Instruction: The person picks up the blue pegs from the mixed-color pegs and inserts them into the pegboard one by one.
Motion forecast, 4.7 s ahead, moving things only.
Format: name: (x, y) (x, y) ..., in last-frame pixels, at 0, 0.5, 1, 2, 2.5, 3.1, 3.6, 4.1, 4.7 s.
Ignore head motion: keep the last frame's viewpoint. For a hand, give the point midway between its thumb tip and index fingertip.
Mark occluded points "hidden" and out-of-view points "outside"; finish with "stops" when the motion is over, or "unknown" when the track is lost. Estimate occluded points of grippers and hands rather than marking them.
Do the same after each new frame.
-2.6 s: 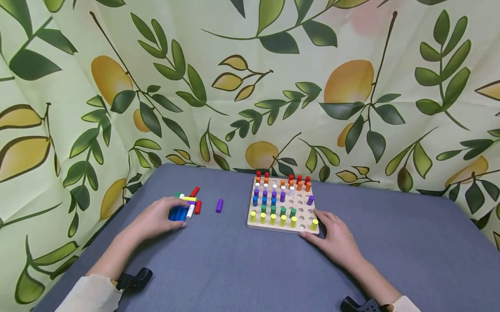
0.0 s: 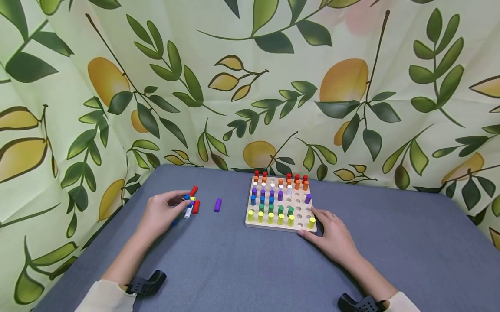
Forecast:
blue peg: (187, 198) (223, 189) (262, 182) (279, 193) (280, 199) hidden hidden (281, 203) (281, 202)
left hand: (190, 199) (228, 188) (267, 182) (284, 193) (286, 198) (285, 202) (286, 202) (285, 203) (282, 200)

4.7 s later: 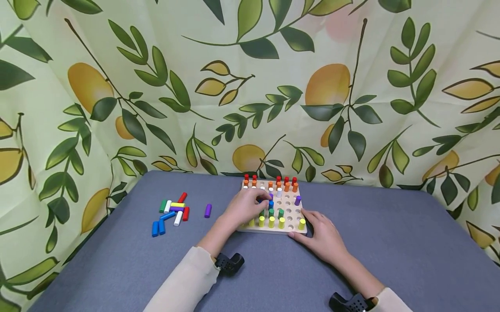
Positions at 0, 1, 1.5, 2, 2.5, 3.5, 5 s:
blue peg: (168, 216) (168, 216) (168, 216) (170, 213) (171, 214) (231, 190) (279, 194)
left hand: (272, 202) (200, 201) (169, 204) (172, 214) (172, 215) (236, 190) (285, 193)

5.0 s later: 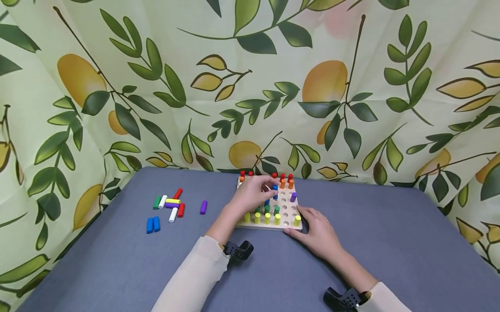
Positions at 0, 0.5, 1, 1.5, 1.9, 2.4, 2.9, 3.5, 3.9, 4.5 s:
blue peg: (275, 191) (278, 198) (276, 199) stops
blue peg: (149, 225) (149, 225) (149, 225) (149, 225) (149, 225) (149, 225) (149, 225) (154, 222) (157, 220) (162, 217)
left hand: (281, 190) (283, 196) (282, 199) (283, 201) (283, 203) (277, 197) (230, 201) (163, 214) (161, 224) (163, 219)

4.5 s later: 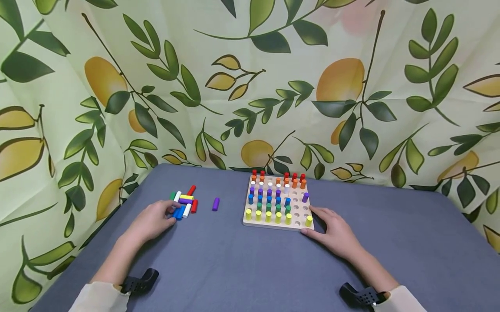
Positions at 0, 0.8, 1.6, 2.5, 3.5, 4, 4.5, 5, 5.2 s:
blue peg: (176, 212) (180, 209) (200, 200) (272, 186) (298, 190) (298, 196) (299, 199) stops
left hand: (177, 215) (181, 211) (202, 201) (277, 187) (303, 191) (303, 197) (305, 200) (304, 204) (304, 205)

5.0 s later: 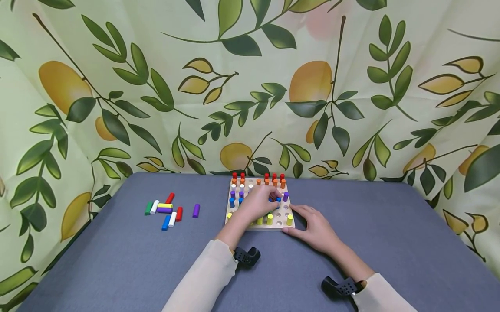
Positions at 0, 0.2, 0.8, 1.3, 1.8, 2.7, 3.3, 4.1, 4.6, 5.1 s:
blue peg: (166, 223) (166, 223) (166, 223) (166, 223) (165, 221) (165, 217) (192, 208) (248, 193) (275, 191) (287, 191)
left hand: (284, 203) (284, 204) (279, 191) (225, 197) (176, 205) (165, 221) (194, 210) (252, 196) (282, 193) (295, 192)

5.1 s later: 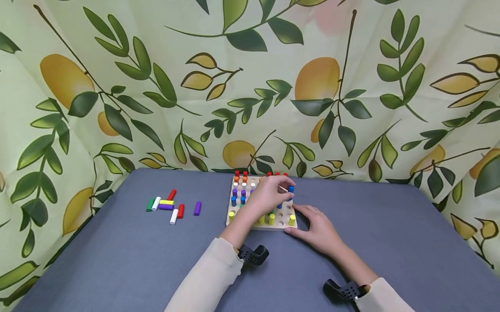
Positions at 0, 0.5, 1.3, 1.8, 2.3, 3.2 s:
blue peg: (291, 192) (290, 199) stops
left hand: (298, 193) (297, 198) (296, 200) (296, 200) (296, 203) (295, 205)

